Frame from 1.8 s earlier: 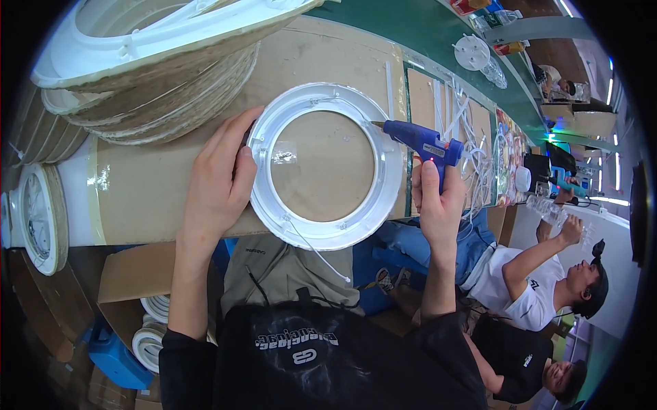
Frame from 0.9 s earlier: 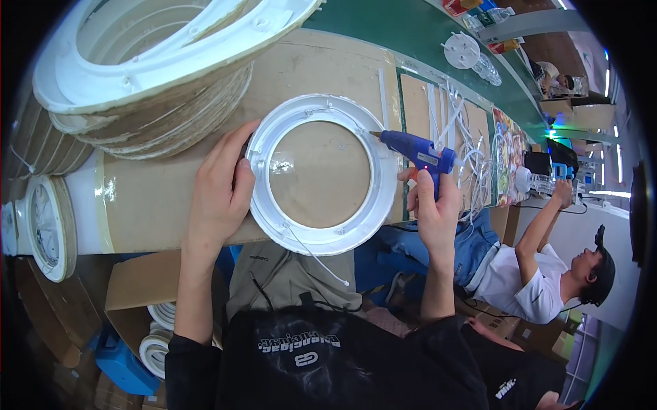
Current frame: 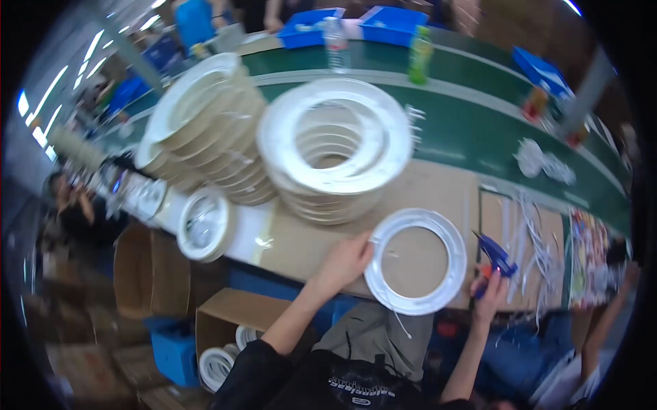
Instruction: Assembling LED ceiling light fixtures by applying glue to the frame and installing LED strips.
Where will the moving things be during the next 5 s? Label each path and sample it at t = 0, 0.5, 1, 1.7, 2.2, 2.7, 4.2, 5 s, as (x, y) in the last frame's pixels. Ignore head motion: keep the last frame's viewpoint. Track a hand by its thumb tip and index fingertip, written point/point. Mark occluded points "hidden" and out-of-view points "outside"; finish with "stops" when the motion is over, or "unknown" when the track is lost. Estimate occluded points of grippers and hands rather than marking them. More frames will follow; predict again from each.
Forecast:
white ring lamp frame with wire: (415, 261) (373, 300) (105, 148) (186, 88) (186, 90) (173, 90) stops
blue hot glue gun: (495, 256) (494, 247) (490, 246) (489, 250) (489, 250) (488, 250) (500, 271) (493, 266)
white ring lamp frame: (335, 133) (335, 133) (335, 133) (335, 133) (335, 133) (335, 133) (416, 264) (379, 260)
left hand: (370, 248)/(371, 233) (311, 280)/(318, 261) (99, 200)/(110, 192) (139, 120)/(148, 134) (139, 125)/(147, 126) (159, 153)/(162, 135) (375, 264)/(389, 251) (334, 256)/(351, 247)

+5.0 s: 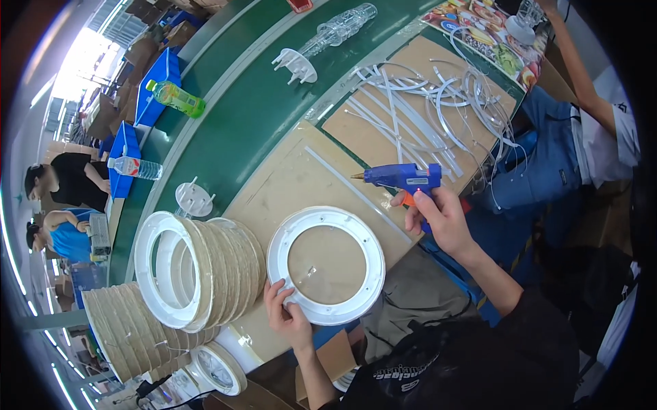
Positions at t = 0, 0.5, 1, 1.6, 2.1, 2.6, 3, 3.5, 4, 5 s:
blue hot glue gun: (404, 178) (416, 168) (359, 139) (363, 146) stops
white ring lamp frame: (326, 264) (329, 246) (325, 255) (324, 249) stops
white LED strip with wire: hidden hidden hidden hidden (450, 137) (476, 81) (501, 20) (488, 14) (477, 7) (502, 9)
left hand: (289, 305)/(290, 290) (289, 284)/(293, 266) (286, 293)/(291, 276) (290, 286)/(294, 272) (290, 286)/(294, 272) unknown
right hand: (418, 191)/(402, 192) (428, 176)/(408, 184) (362, 149)/(360, 153) (452, 136)/(455, 122) (448, 136)/(454, 131) (478, 71)/(477, 82) (527, 45)/(516, 56) (498, 37)/(492, 51) (501, 26)/(503, 47) (515, 22)/(496, 26)

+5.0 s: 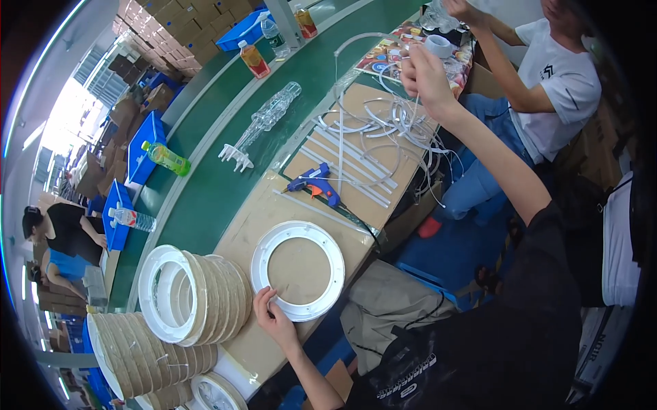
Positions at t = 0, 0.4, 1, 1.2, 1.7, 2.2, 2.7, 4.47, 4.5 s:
white LED strip with wire: (395, 41) (411, 24) (434, 15) (443, 13) (345, 347) (314, 353) (273, 368) (286, 234) (286, 234)
left hand: (272, 304)/(274, 292) (266, 306)/(266, 297) (268, 302)/(267, 290) (278, 309)/(277, 296) (353, 362)/(321, 332) (291, 390)/(288, 379) (237, 359)/(235, 343) (267, 293)/(258, 283) (268, 293)/(259, 283)
right hand: (407, 48)/(394, 57) (430, 48)/(411, 55) (453, 31)/(430, 23) (469, 68)/(431, 52) (358, 358)/(344, 353) (353, 311)/(331, 265) (345, 311)/(334, 306) (333, 247)/(321, 236) (333, 246)/(321, 236)

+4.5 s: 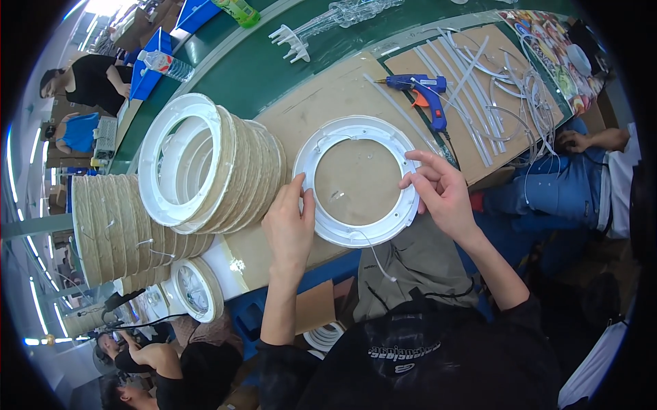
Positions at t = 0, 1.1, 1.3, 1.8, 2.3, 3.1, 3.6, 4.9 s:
white LED strip with wire: (364, 133) (378, 139) (377, 139) (380, 140) (382, 139) (388, 136) (387, 136) (381, 135)
left hand: (307, 193)/(301, 176) (307, 197)/(303, 178) (307, 196)/(302, 178) (324, 196)/(312, 169) (348, 221)/(325, 177) (358, 233)/(333, 181) stops
right hand: (416, 176)/(406, 156) (418, 179)/(406, 161) (419, 179)/(406, 161) (417, 180)/(405, 160) (423, 176)/(411, 158) (418, 166)/(412, 147) (412, 168)/(413, 144) (408, 193)/(405, 162)

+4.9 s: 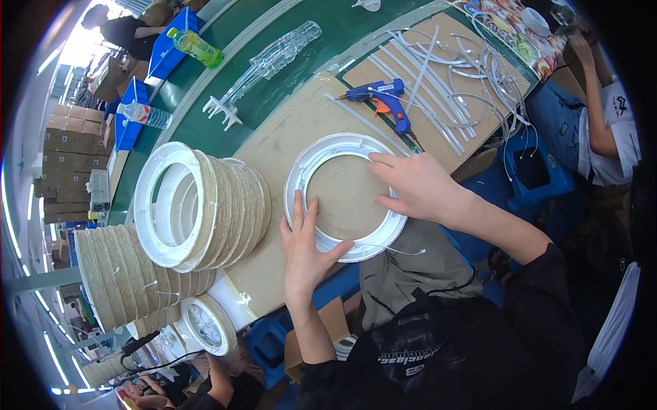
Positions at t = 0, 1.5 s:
blue hot glue gun: (381, 96) (358, 143)
white LED strip with wire: (351, 149) (310, 171)
left hand: (345, 246)/(314, 203) (330, 235)/(313, 205)
right hand: (386, 199)/(378, 170) (384, 177)/(372, 143)

